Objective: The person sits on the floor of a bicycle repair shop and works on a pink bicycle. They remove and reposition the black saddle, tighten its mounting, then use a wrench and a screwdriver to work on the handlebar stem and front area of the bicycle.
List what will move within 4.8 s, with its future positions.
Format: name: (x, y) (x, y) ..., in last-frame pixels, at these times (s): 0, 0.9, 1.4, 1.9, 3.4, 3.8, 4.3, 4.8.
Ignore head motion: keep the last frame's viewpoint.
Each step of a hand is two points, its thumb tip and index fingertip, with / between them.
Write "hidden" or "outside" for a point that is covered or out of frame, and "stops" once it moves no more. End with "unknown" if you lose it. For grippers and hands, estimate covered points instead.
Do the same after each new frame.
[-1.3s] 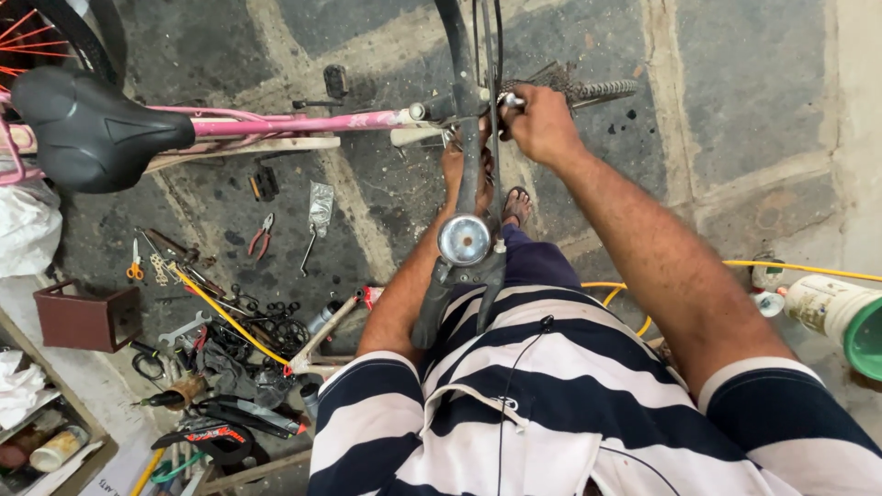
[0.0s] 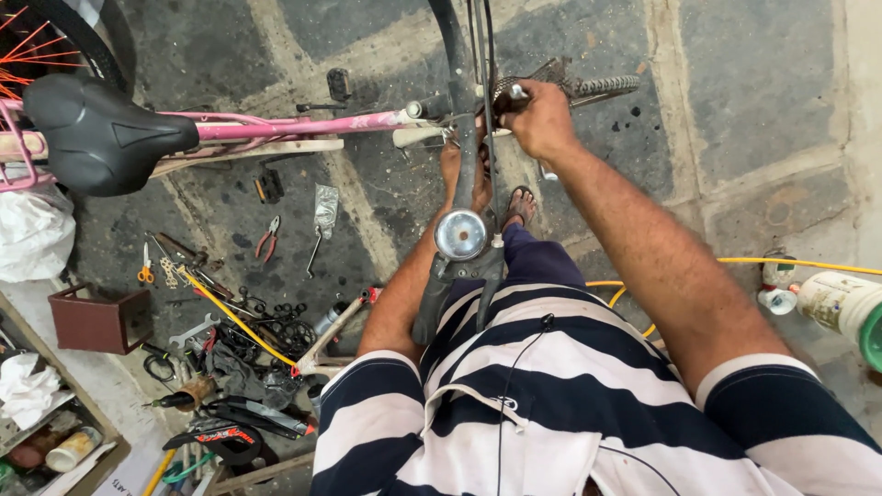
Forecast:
silver offset ring wrench: (531, 131) (528, 124) (525, 152) (511, 134) (567, 192) (575, 193) (574, 186) (558, 190)
small silver spanner: hidden hidden (482, 229) (490, 162) (478, 215) (488, 212) (498, 211) (463, 198)
small metal bolt: hidden hidden hidden (499, 148) (523, 195) (535, 194) (547, 190) hidden
left hand: (477, 121)/(479, 122) (479, 136)/(474, 148) (506, 188)/(501, 180) (505, 159)/(495, 144) (515, 203)/(510, 195) (529, 201)/(523, 190) (540, 205)/(534, 192) (513, 198)/(510, 186)
right hand: (501, 118)/(497, 100) (520, 131)/(519, 125) (505, 151)/(505, 139) (508, 136)/(496, 126) (539, 198)/(532, 188) (550, 196)/(545, 187) (552, 182)/(556, 190) (517, 180)/(523, 180)

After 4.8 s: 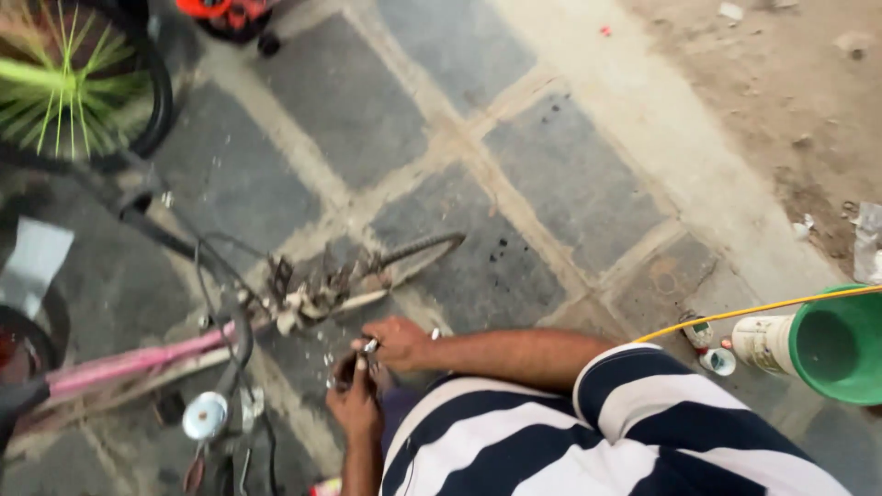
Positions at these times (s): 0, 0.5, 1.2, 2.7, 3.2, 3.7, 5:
pink bicycle: (172, 355) (172, 355) (172, 355) (172, 355) (172, 355) hidden (170, 398)
silver offset ring wrench: (401, 340) (379, 330) (283, 450) hidden outside stops
small silver spanner: (332, 372) (324, 411) (313, 464) outside outside hidden hidden
left hand: (360, 360)/(358, 350) (359, 360)/(355, 352) (272, 484)/(276, 468) outside outside outside (287, 429)/(297, 383)
right hand: (356, 344)/(370, 341) (358, 334)/(367, 338) (268, 465)/(279, 461) unknown

